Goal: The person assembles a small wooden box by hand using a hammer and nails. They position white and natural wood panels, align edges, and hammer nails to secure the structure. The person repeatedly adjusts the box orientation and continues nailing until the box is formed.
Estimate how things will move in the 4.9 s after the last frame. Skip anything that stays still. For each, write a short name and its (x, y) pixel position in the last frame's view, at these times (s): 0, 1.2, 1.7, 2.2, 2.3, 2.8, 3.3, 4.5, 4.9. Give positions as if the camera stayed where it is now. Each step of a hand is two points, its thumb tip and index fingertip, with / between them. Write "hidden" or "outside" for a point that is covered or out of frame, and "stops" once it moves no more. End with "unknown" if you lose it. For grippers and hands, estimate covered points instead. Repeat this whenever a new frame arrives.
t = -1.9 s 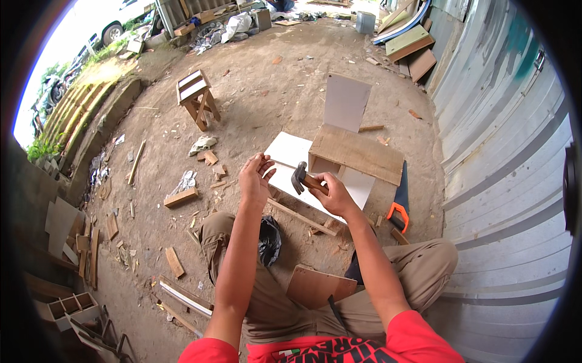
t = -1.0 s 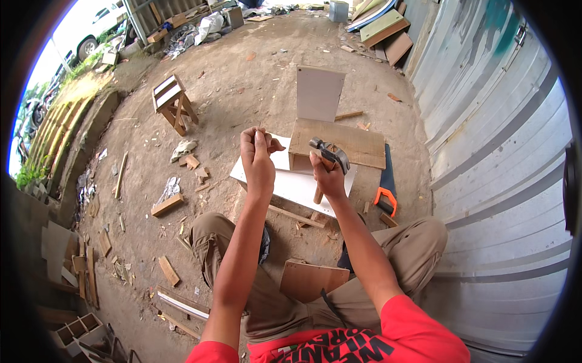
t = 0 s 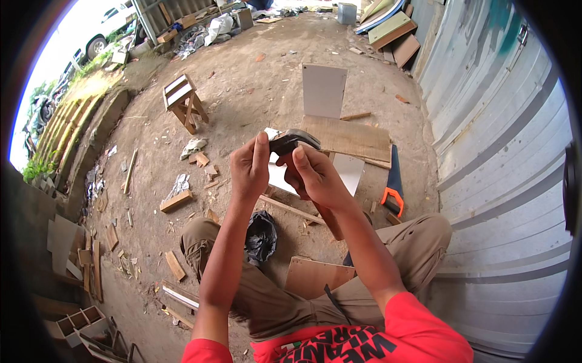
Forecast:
claw hammer with wooden handle: (302, 162) (269, 194) (359, 161) (391, 172) (390, 174) (386, 176) (382, 166) (393, 173) (390, 172)
small metal nail: hidden hidden (315, 146) (272, 129) (281, 130) hidden hidden hidden hidden
left hand: (264, 135)/(271, 151) (187, 165)/(248, 166) (313, 147)/(315, 139) (270, 129)/(275, 131) (278, 130)/(283, 132) (297, 136)/(300, 137) (301, 139)/(303, 139) (314, 124)/(313, 122) (315, 134)/(313, 133)
right hand: (295, 153)/(282, 165) (228, 191)/(231, 169) (335, 138)/(339, 131) (394, 149)/(395, 155) (388, 148)/(389, 154) (382, 159)/(387, 161) (376, 153)/(380, 151) (386, 161)/(389, 161) (382, 160)/(383, 157)

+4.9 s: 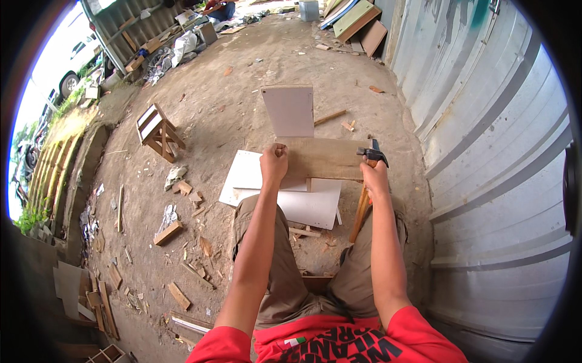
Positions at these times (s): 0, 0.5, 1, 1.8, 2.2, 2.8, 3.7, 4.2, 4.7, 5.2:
claw hammer with wooden handle: (370, 174) (326, 159) (324, 169) (340, 175) (342, 175) (343, 176) (342, 176) (342, 175) (342, 176) (343, 170)
small metal nail: hidden hidden (296, 135) (300, 137) (300, 137) (305, 148) stops
left hand: (286, 149)/(284, 148) (287, 149)/(286, 147) (306, 130)/(305, 126) (307, 134)/(304, 131) (308, 136)/(306, 134) (309, 149)/(306, 147) stops
right hand: (360, 164)/(361, 160) (320, 164)/(326, 162) (318, 174)/(317, 163) (331, 176)/(328, 164) (334, 176)/(329, 161) (334, 177)/(330, 163) (334, 176)/(329, 162) (334, 176)/(329, 163) (334, 179)/(329, 165) (333, 168)/(332, 165)

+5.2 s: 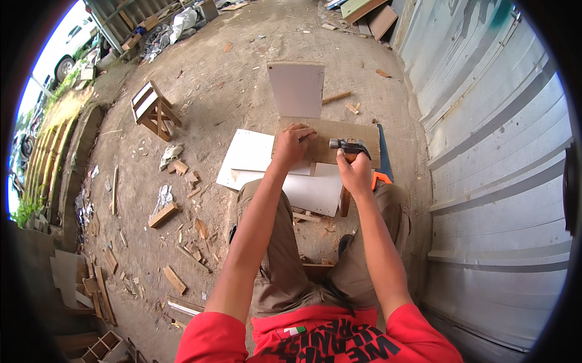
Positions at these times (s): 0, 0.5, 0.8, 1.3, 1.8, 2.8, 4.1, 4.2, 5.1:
claw hammer with wooden handle: (350, 156) (349, 164) (356, 156) (355, 160) (340, 144) (336, 143) (336, 148) stops
left hand: (314, 136)/(314, 131) (316, 135)/(314, 131) (315, 135)/(314, 131) (315, 135)/(314, 131) (315, 136)/(315, 131) (317, 136)/(315, 131) (317, 139)/(316, 135) (320, 142)/(316, 136) (322, 169)/(319, 131)
right hand: (340, 154)/(339, 151) (344, 133)/(345, 139) (346, 131)/(348, 133) (344, 151)/(349, 160) (336, 145)/(341, 143) (333, 146)/(340, 140) (334, 155)/(341, 147) (334, 157)/(341, 147) (335, 161)/(340, 149)

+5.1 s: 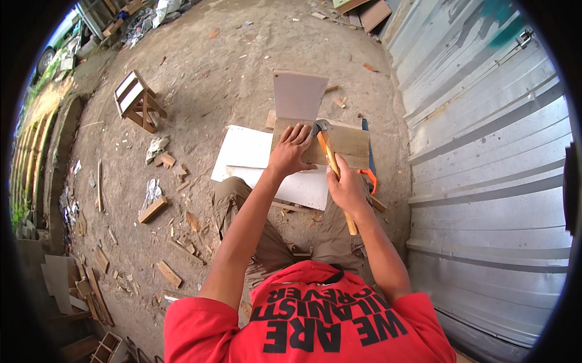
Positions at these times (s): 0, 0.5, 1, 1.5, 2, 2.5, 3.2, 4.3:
claw hammer with wooden handle: (331, 158) (335, 155) (330, 158) (337, 161) (334, 162) (328, 159) (340, 168) (330, 159)
left hand: (314, 168)/(312, 133) (313, 169)/(311, 133) (297, 135)/(290, 121) (300, 132)/(277, 125) (306, 134)/(277, 126) (303, 132)/(274, 123) (293, 129)/(277, 126) (310, 167)/(311, 136)
right hand: (330, 167)/(334, 155) (333, 168)/(340, 156) (328, 167)/(331, 159) (333, 166)/(331, 166) (331, 166)/(328, 171) (324, 170)/(330, 158) (335, 185)/(341, 172) (324, 175)/(330, 173)

